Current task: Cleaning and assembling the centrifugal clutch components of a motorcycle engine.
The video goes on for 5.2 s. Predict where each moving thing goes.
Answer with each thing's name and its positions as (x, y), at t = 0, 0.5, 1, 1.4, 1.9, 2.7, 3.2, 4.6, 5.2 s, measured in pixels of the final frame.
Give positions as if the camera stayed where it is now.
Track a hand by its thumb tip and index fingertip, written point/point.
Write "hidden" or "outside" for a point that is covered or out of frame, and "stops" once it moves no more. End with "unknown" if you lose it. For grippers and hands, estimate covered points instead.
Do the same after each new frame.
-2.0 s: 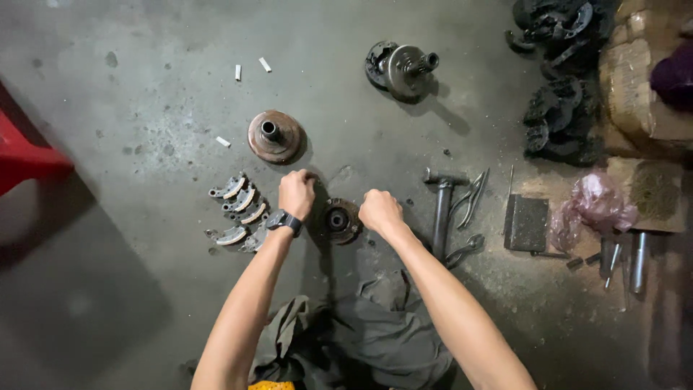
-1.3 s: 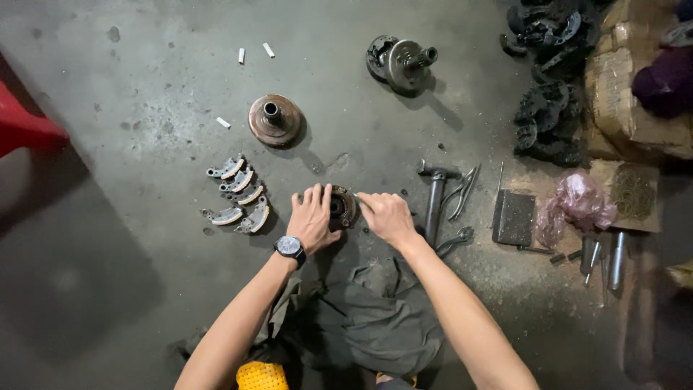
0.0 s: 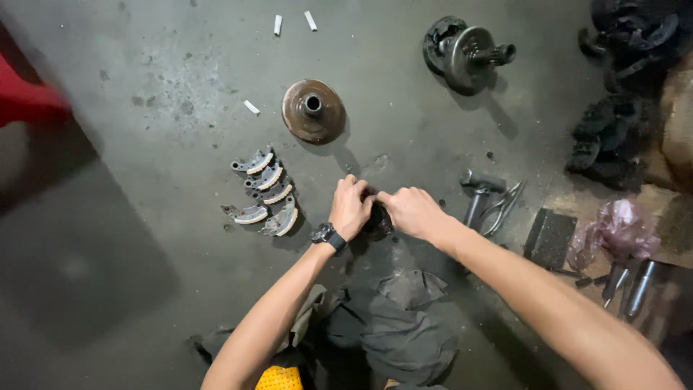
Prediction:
round clutch drive plate with hub: (376, 219) (367, 197) (365, 200) (360, 206) (360, 206) (356, 206) (357, 202) (359, 211) (362, 209)
steel hammer: (478, 202) (478, 202) (478, 202) (478, 202) (483, 189) (387, 242) (414, 224) (385, 237) (421, 224)
thin retaining ring with three tabs: hidden hidden hidden (361, 206) (361, 206) (357, 202) (355, 199) (335, 152) (335, 152)
left hand: (370, 197)/(368, 192) (363, 182)/(359, 173) (349, 188)/(353, 178) (319, 157)/(320, 152) (365, 240)/(348, 180) (362, 232)/(349, 180) (352, 188)/(348, 173) (361, 235)/(347, 184) (369, 194)/(356, 177)
right hand: (389, 208)/(383, 200) (375, 186)/(375, 182) (391, 151)/(417, 129) (444, 197)/(453, 186) (465, 199)/(482, 195) (376, 244)/(382, 214) (400, 232)/(407, 208) (378, 242)/(385, 213) (408, 234)/(418, 213)

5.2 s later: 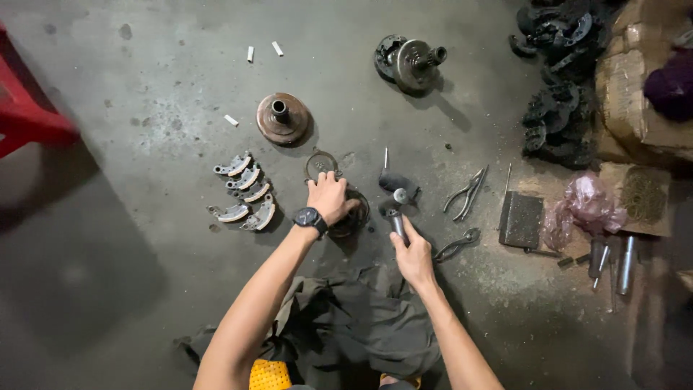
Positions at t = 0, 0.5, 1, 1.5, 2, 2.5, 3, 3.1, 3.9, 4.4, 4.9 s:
round clutch drive plate with hub: (348, 214) (342, 213) (342, 213) (340, 209) (342, 219) (341, 215) (343, 218) (341, 213) (345, 203) (333, 206) (333, 208)
steel hammer: (397, 217) (399, 214) (398, 215) (359, 226) (355, 222) (362, 232) (360, 229) (367, 227) (443, 178) (459, 170) (459, 170)
dark metal washer ring: (344, 211) (333, 175) (320, 170) stops
left hand: (354, 201)/(341, 187) (330, 181)/(335, 174) (333, 200)/(314, 167) (354, 232)/(324, 182) (354, 240)/(332, 188) (354, 235)/(328, 183) (353, 238)/(333, 186) (352, 239)/(333, 186) (331, 225)/(310, 188) (323, 225)/(318, 225) (327, 224)/(321, 225)
right hand: (395, 235)/(403, 214) (395, 232)/(404, 212) (392, 234)/(401, 213) (361, 243)/(371, 212) (359, 245)/(364, 213) (360, 245)/(369, 213) (361, 249)/(367, 219) (363, 248)/(372, 218) (428, 194)/(445, 172) (351, 197)/(361, 183) (339, 214)/(348, 203)

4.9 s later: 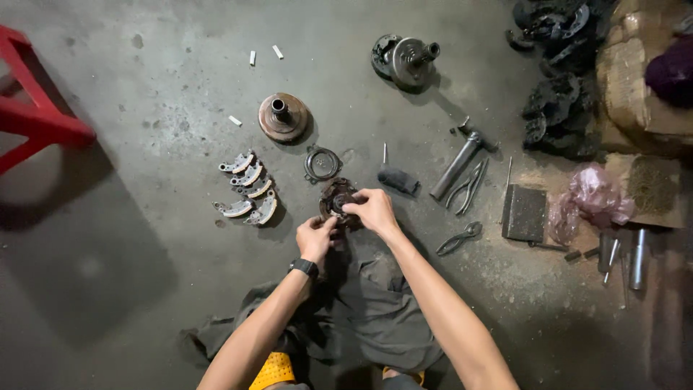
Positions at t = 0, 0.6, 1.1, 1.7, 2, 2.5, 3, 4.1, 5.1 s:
worn dark clutch shoe: hidden hidden hidden hidden (327, 204) (315, 216) (303, 210) stops
worn dark clutch shoe: hidden hidden hidden hidden hidden (362, 216) (357, 212) (351, 180) (391, 204)
grey-green cloth rag: (357, 317) (357, 317) (357, 317) (357, 317) (357, 317) (357, 317) (344, 312) (355, 320) (345, 341)
left hand: (334, 219)/(329, 220) (327, 206)/(327, 196) (343, 207)/(346, 204) (337, 208)/(339, 198) (331, 215)/(335, 207) (308, 212)/(309, 195) (295, 347)/(297, 336) (348, 190)/(351, 182) (318, 303)/(309, 300)
right hand: (346, 208)/(355, 197) (358, 208)/(358, 200) (364, 214)/(366, 204) (370, 212)/(372, 176) (356, 215)/(353, 203) (365, 202)/(366, 193) (364, 201)/(365, 186) (369, 181)/(370, 169) (375, 305)/(393, 296)

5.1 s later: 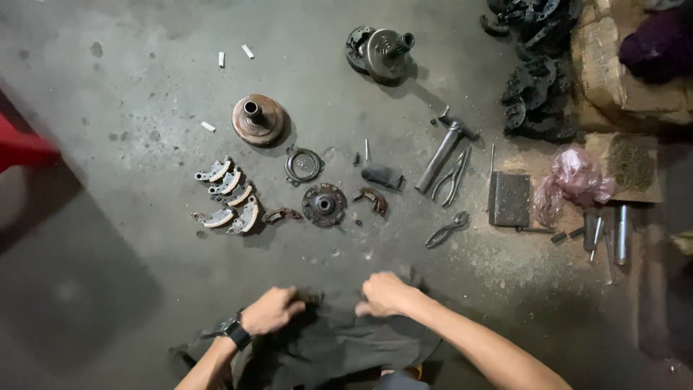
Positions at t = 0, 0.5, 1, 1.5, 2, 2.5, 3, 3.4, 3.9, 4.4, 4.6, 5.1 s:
worn dark clutch shoe: (280, 216) (280, 216) (280, 216) (280, 216) (280, 216) (280, 216) (280, 216) (280, 216) (280, 216) (274, 186) (272, 181) (274, 186)
worn dark clutch shoe: (307, 298) (310, 247) (305, 178) (282, 196) (285, 197) (290, 190) (287, 190) (297, 204) (297, 222) (298, 238) stops
thin metal rod: (492, 170) (492, 170) (492, 170) (493, 153) (494, 140) (432, 159) (283, 203) (341, 199) (372, 161) (331, 173) (293, 197) (291, 211)
left hand: (303, 303)/(293, 300) (309, 247)/(314, 241) (308, 188)/(311, 170) (287, 202)/(288, 186) (297, 200)/(298, 181) (293, 192)/(298, 177) (284, 196)/(291, 179) (298, 215)/(299, 196) (301, 239)/(299, 227) (275, 198)/(276, 188) (273, 183)/(279, 173) (274, 189)/(280, 178)
right hand: (360, 301)/(377, 289) (336, 299)/(340, 291) (347, 186)/(343, 181) (474, 178)/(473, 183) (485, 153)/(487, 154) (408, 144)/(409, 135) (311, 200)/(313, 194) (295, 228)/(320, 208) (341, 165)/(346, 162) (342, 172)/(340, 166) (313, 189)/(312, 182) (300, 197)/(301, 192)

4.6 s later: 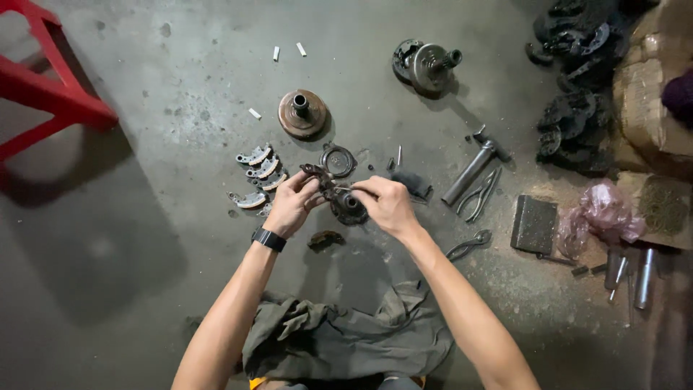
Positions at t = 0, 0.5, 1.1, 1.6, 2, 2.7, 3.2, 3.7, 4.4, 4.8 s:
worn dark clutch shoe: (319, 178) (320, 183) (323, 199) (328, 185) (320, 201) hidden hidden hidden hidden hidden
worn dark clutch shoe: hidden hidden hidden (397, 198) (383, 201) (333, 182) (331, 194) (327, 188) (337, 209) (321, 200)
thin metal rod: (363, 191) (364, 197) (394, 189) hidden hidden hidden (389, 189) (375, 196) (404, 220) (418, 220)
left hand: (315, 181)/(321, 172) (316, 186)/(322, 177) (324, 204)/(321, 191) (332, 196)/(328, 183) (372, 209)/(373, 182) (333, 188)/(338, 183) (332, 200)/(330, 189) (327, 193)/(335, 183) (336, 217)/(338, 204) (321, 206)/(322, 195)
right hand: (356, 192)/(356, 184) (343, 197)/(345, 192) (366, 189)/(377, 188) (399, 205)/(414, 198) (391, 204)/(395, 194) (377, 185)/(380, 178) (377, 190)/(382, 190) (371, 199)/(369, 190) (339, 226)/(359, 218) (382, 202)/(389, 201)

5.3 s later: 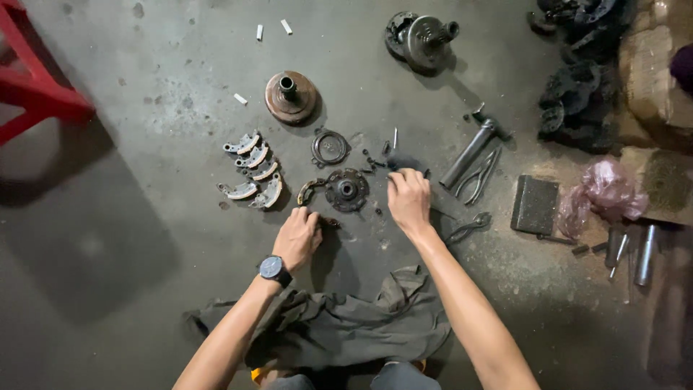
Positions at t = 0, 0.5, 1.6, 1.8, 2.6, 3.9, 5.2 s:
worn dark clutch shoe: hidden hidden (462, 167) (504, 145) hidden hidden hidden
worn dark clutch shoe: (326, 222) (322, 234) (458, 168) (498, 145) hidden hidden hidden
worn dark clutch shoe: (309, 190) (304, 201) (451, 168) (491, 147) hidden hidden hidden
silver clutch shoe with pale lining: (267, 193) (267, 193) hidden hidden hidden (283, 193) (278, 198)
left hand: (319, 235)/(317, 219) (294, 232)/(287, 215) (380, 180)/(387, 163) (404, 182)/(409, 165) (418, 161)/(420, 144) (288, 202)/(280, 187) (353, 223)/(353, 215)
right hand: (391, 183)/(391, 175) (316, 195)/(307, 188) (444, 160)/(445, 157) (491, 135)/(492, 133) (484, 97)/(475, 95) (368, 212)/(369, 207) (367, 200)/(371, 180)

